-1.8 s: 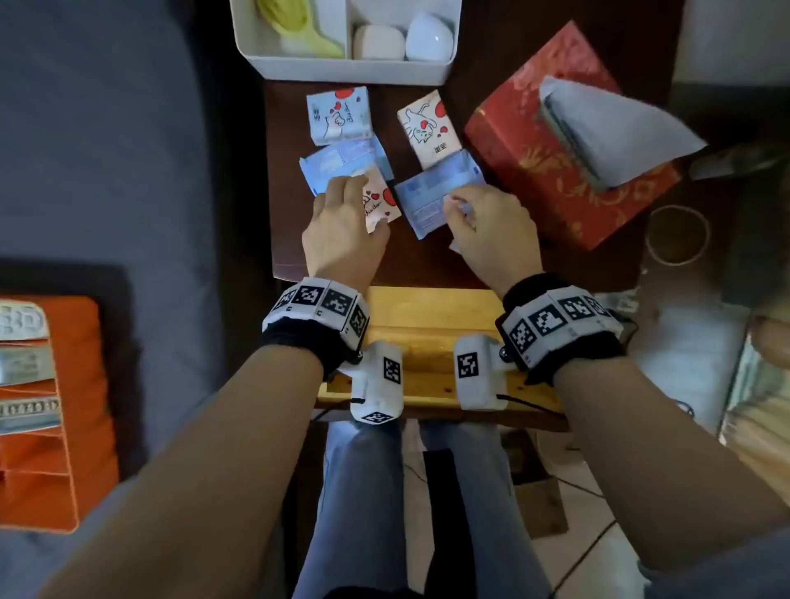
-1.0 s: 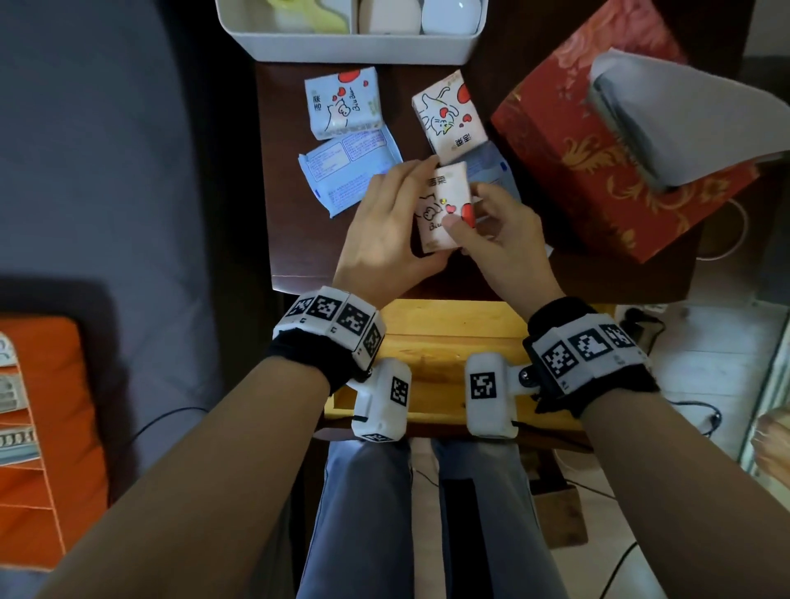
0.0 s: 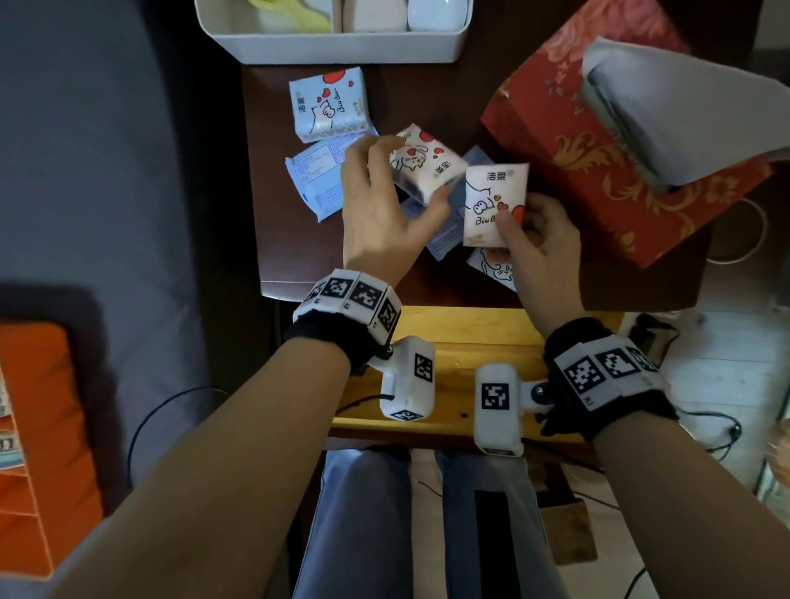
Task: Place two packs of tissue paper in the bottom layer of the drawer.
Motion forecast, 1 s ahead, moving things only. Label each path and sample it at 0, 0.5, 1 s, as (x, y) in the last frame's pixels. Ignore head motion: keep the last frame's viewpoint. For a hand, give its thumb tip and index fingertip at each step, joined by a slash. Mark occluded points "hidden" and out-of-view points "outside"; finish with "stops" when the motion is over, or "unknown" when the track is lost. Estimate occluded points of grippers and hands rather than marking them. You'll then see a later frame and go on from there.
pink pocket tissue pack: (495, 205) (462, 229) (430, 296)
pink pocket tissue pack: (426, 163) (405, 236) (374, 305)
left hand: (443, 186)/(404, 153) (395, 232)/(391, 230) (357, 301)/(360, 292)
right hand: (501, 207)/(508, 194) (468, 235)/(471, 217) (435, 306)/(436, 286)

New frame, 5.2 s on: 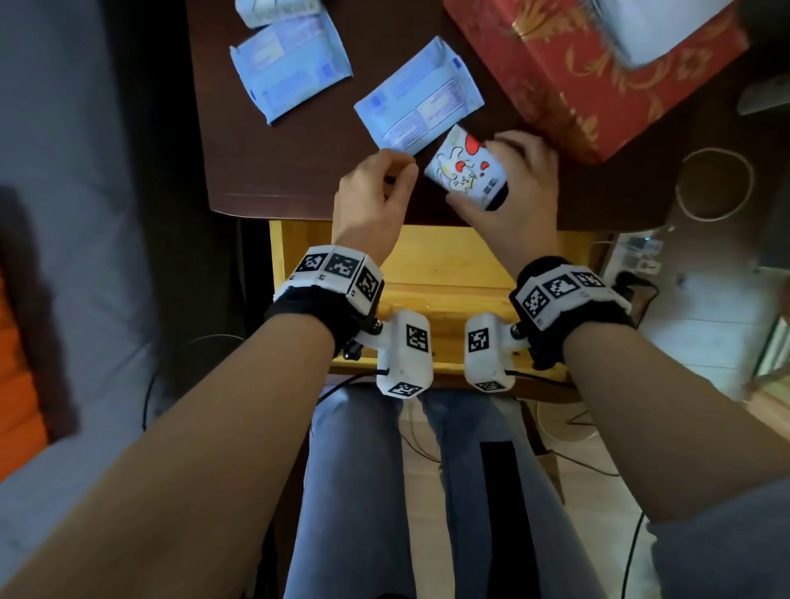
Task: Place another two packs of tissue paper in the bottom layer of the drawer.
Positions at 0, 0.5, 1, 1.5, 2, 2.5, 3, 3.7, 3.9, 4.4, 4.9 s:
light blue pocket tissue pack: (467, 167) (445, 158) (392, 85) (376, 13) outside (382, 24) (386, 97) (410, 287) (423, 299) (421, 308) (415, 316)
light blue pocket tissue pack: (276, 10) (276, 10) (276, 10) (276, 10) outside (292, 40) (322, 114) (368, 296) (384, 303) (387, 310) (381, 318)
left hand: (412, 162)/(414, 162) (425, 156)/(421, 120) (337, 95)/(337, 95) (304, 8)/outside (300, 21)/outside (297, 32)/(284, 52) (316, 87)/(306, 85) (369, 282)/(363, 265) (385, 293)/(381, 273) (385, 299)/(385, 282) (357, 307)/(375, 291)
right hand: (450, 195)/(485, 153) (439, 191)/(452, 118) (385, 69)/(394, 53) outside outside outside (380, 72)/(381, 58) (410, 281)/(411, 263) (420, 295)/(427, 278) (427, 307)/(433, 292) (425, 313)/(416, 291)

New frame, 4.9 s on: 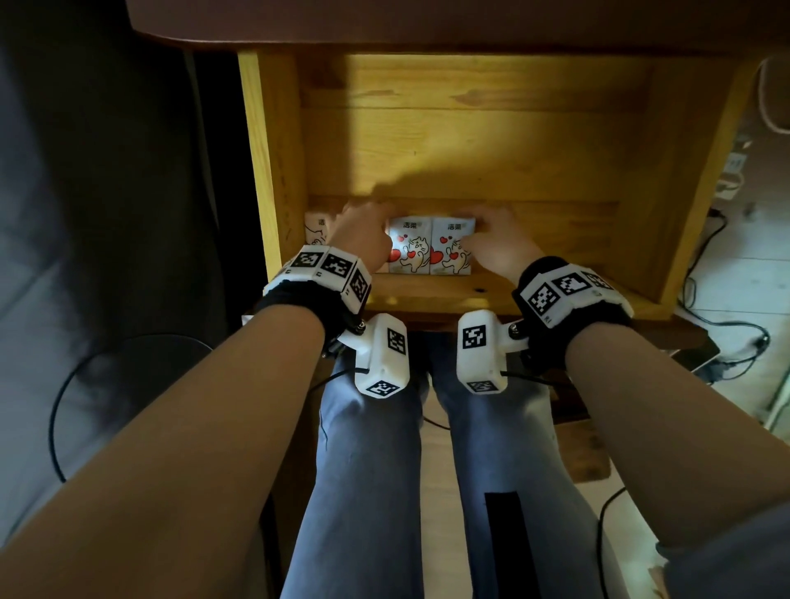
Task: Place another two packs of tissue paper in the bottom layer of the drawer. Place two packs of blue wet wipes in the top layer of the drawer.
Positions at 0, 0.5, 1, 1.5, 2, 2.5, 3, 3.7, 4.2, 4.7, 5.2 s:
left hand: (375, 230)/(399, 210) (274, 214)/(281, 172) (271, 231)/(278, 183) (274, 229)/(279, 188) (324, 152)/(332, 140) outside outside outside outside outside outside
right hand: (467, 238)/(453, 210) (440, 250)/(434, 208) (385, 249)/(395, 200) (359, 257)/(353, 219) (448, 166)/(433, 159) outside outside outside outside outside outside

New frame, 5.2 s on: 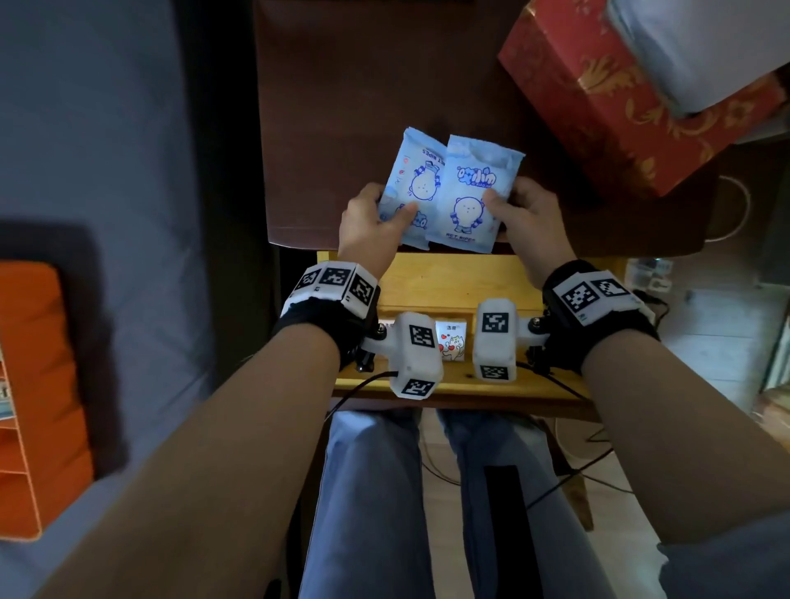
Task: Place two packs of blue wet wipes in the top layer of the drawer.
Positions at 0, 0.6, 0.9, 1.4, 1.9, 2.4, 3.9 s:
blue wet wipes pack: (474, 194) (457, 269) (430, 325) (444, 284) (442, 282) (438, 273) (410, 286)
blue wet wipes pack: (416, 186) (402, 264) (379, 301) (392, 286) (390, 280) (371, 283) (371, 283)
left hand: (414, 204)/(401, 201) (418, 291)/(399, 264) (385, 323)/(375, 313) (375, 293)/(365, 265) (375, 292)/(352, 254) (324, 280)/(321, 271) (325, 286)/(318, 280)
right hand: (484, 191)/(482, 185) (466, 264)/(461, 266) (433, 324)/(435, 319) (450, 295)/(453, 282) (446, 288)/(460, 280) (411, 299)/(413, 285) (416, 291)/(429, 283)

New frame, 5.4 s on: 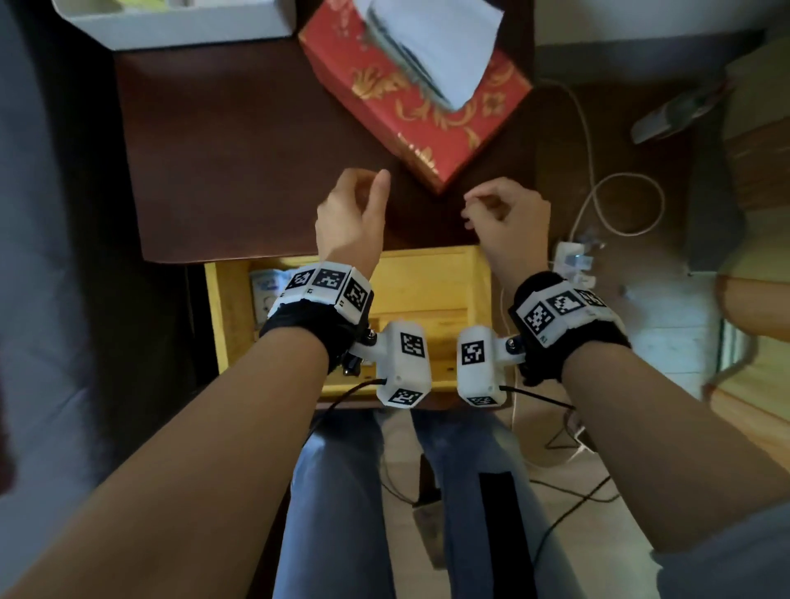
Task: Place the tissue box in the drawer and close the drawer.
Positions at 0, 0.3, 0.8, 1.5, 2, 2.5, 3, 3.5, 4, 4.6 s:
red tissue box: (413, 80) (417, 71) (390, 109) (389, 269) (408, 366) (422, 330) (432, 316) (435, 309) (437, 308) (434, 322)
left hand: (389, 169)/(386, 182) (429, 112)/(413, 136) (385, 155)/(382, 169) (371, 306)/(365, 301) (386, 375)/(395, 384) (406, 329)/(415, 339) (413, 336)/(404, 322) (433, 330)/(404, 324) (435, 337)/(404, 323) (394, 362)/(382, 350)
right hand: (469, 200)/(460, 200) (502, 122)/(521, 98) (447, 172)/(457, 157) (428, 324)/(447, 314) (453, 398)/(455, 368) (459, 344)/(453, 346) (477, 341)/(489, 337) (479, 335)/(492, 332) (478, 336)/(493, 337) (451, 374)/(462, 358)

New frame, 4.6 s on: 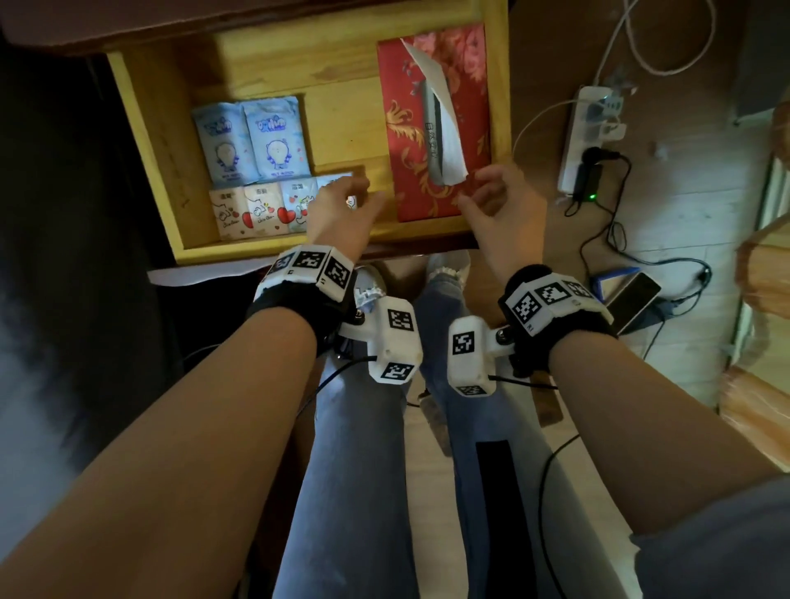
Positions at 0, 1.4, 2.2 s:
yellow wooden drawer: (323, 136) (305, 54) (321, 33)
left hand: (384, 187)/(368, 182) (272, 83)/(273, 113) (261, 29)/(272, 60)
right hand: (460, 197)/(474, 176) (370, 78)/(398, 98) (366, 10)/(397, 53)

